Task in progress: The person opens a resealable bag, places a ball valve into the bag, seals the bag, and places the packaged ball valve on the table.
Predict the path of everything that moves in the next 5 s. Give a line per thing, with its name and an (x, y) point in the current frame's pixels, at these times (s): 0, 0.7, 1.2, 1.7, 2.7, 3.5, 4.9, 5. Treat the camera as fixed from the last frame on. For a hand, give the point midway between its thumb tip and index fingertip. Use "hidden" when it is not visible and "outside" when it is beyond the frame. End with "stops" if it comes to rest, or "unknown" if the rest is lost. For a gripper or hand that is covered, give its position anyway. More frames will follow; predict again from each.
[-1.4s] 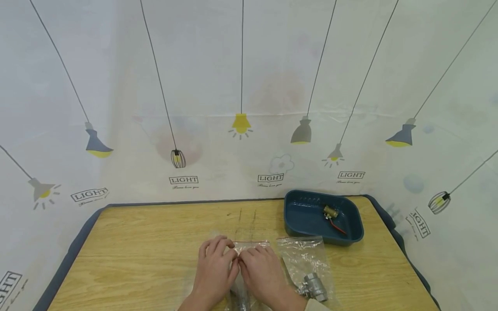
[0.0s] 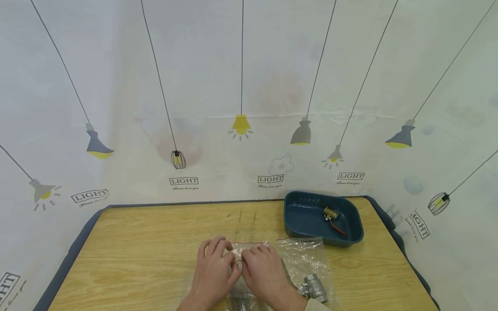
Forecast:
left hand: (234, 261) (234, 259) (230, 256) (227, 254) (226, 255) (234, 263) (228, 266) (227, 265)

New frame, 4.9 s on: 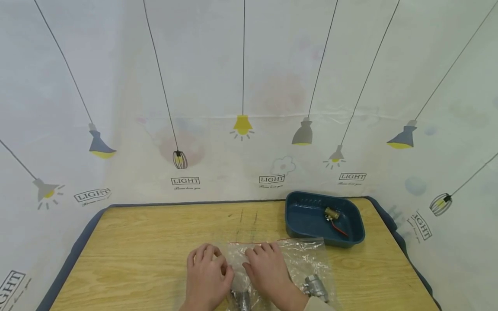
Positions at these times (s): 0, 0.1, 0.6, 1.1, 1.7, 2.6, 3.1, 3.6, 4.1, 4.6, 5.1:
brass ball valve with red handle: (332, 216) (332, 216) (332, 216) (332, 216) (332, 216) (332, 216) (330, 215) (326, 215) (320, 218) stops
left hand: (229, 266) (228, 265) (228, 264) (228, 263) (226, 263) (215, 265) (217, 264) stops
right hand: (248, 256) (248, 257) (249, 256) (252, 251) (286, 231) (327, 216) (330, 217) (327, 217) (323, 217) (320, 221) (318, 219)

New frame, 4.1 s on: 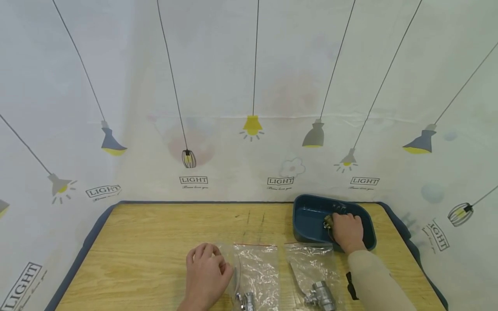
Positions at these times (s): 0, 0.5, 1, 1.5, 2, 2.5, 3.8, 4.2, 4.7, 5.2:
brass ball valve with red handle: (330, 223) (326, 224) (327, 223) (319, 216) (310, 215) (284, 231) (246, 263) stops
clear resealable plastic bag: (228, 263) (227, 263) (227, 264) (228, 264) (229, 263) (231, 263) (233, 268) (234, 271) stops
left hand: (226, 266) (226, 266) (226, 265) (226, 264) (230, 264) (231, 263) (236, 260) (237, 261) stops
right hand: (332, 221) (329, 226) (327, 223) (318, 212) (310, 211) (285, 224) (252, 255) (252, 259) (250, 257) (245, 258)

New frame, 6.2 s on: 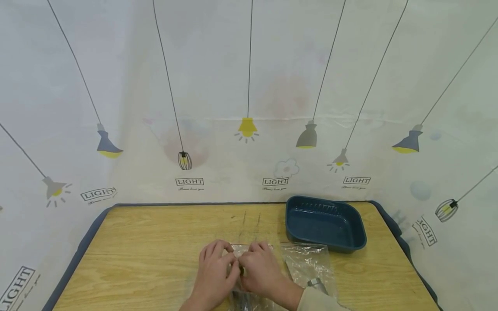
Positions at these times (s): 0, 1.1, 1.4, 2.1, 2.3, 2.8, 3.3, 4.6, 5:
brass ball valve with red handle: (241, 270) hidden hidden (224, 271) (224, 271) (224, 270) (219, 273) (213, 274) (211, 274)
clear resealable plastic bag: (233, 271) (227, 272) (227, 272) (225, 269) (225, 270) (224, 267) (219, 272) (213, 273) (211, 273)
left hand: (238, 261) (229, 248) (229, 247) (232, 235) (230, 239) (219, 242) (208, 247) (210, 244) (212, 244)
right hand: (243, 268) (234, 267) (237, 265) (236, 264) (237, 265) (241, 259) (238, 249) (221, 245) (220, 251)

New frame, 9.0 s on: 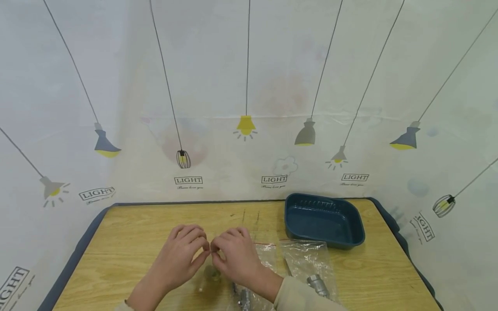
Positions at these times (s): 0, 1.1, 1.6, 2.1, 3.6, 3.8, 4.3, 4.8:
right hand: (215, 246) (219, 247) (220, 247) (222, 248) (230, 249) (230, 249) (232, 250) (235, 251)

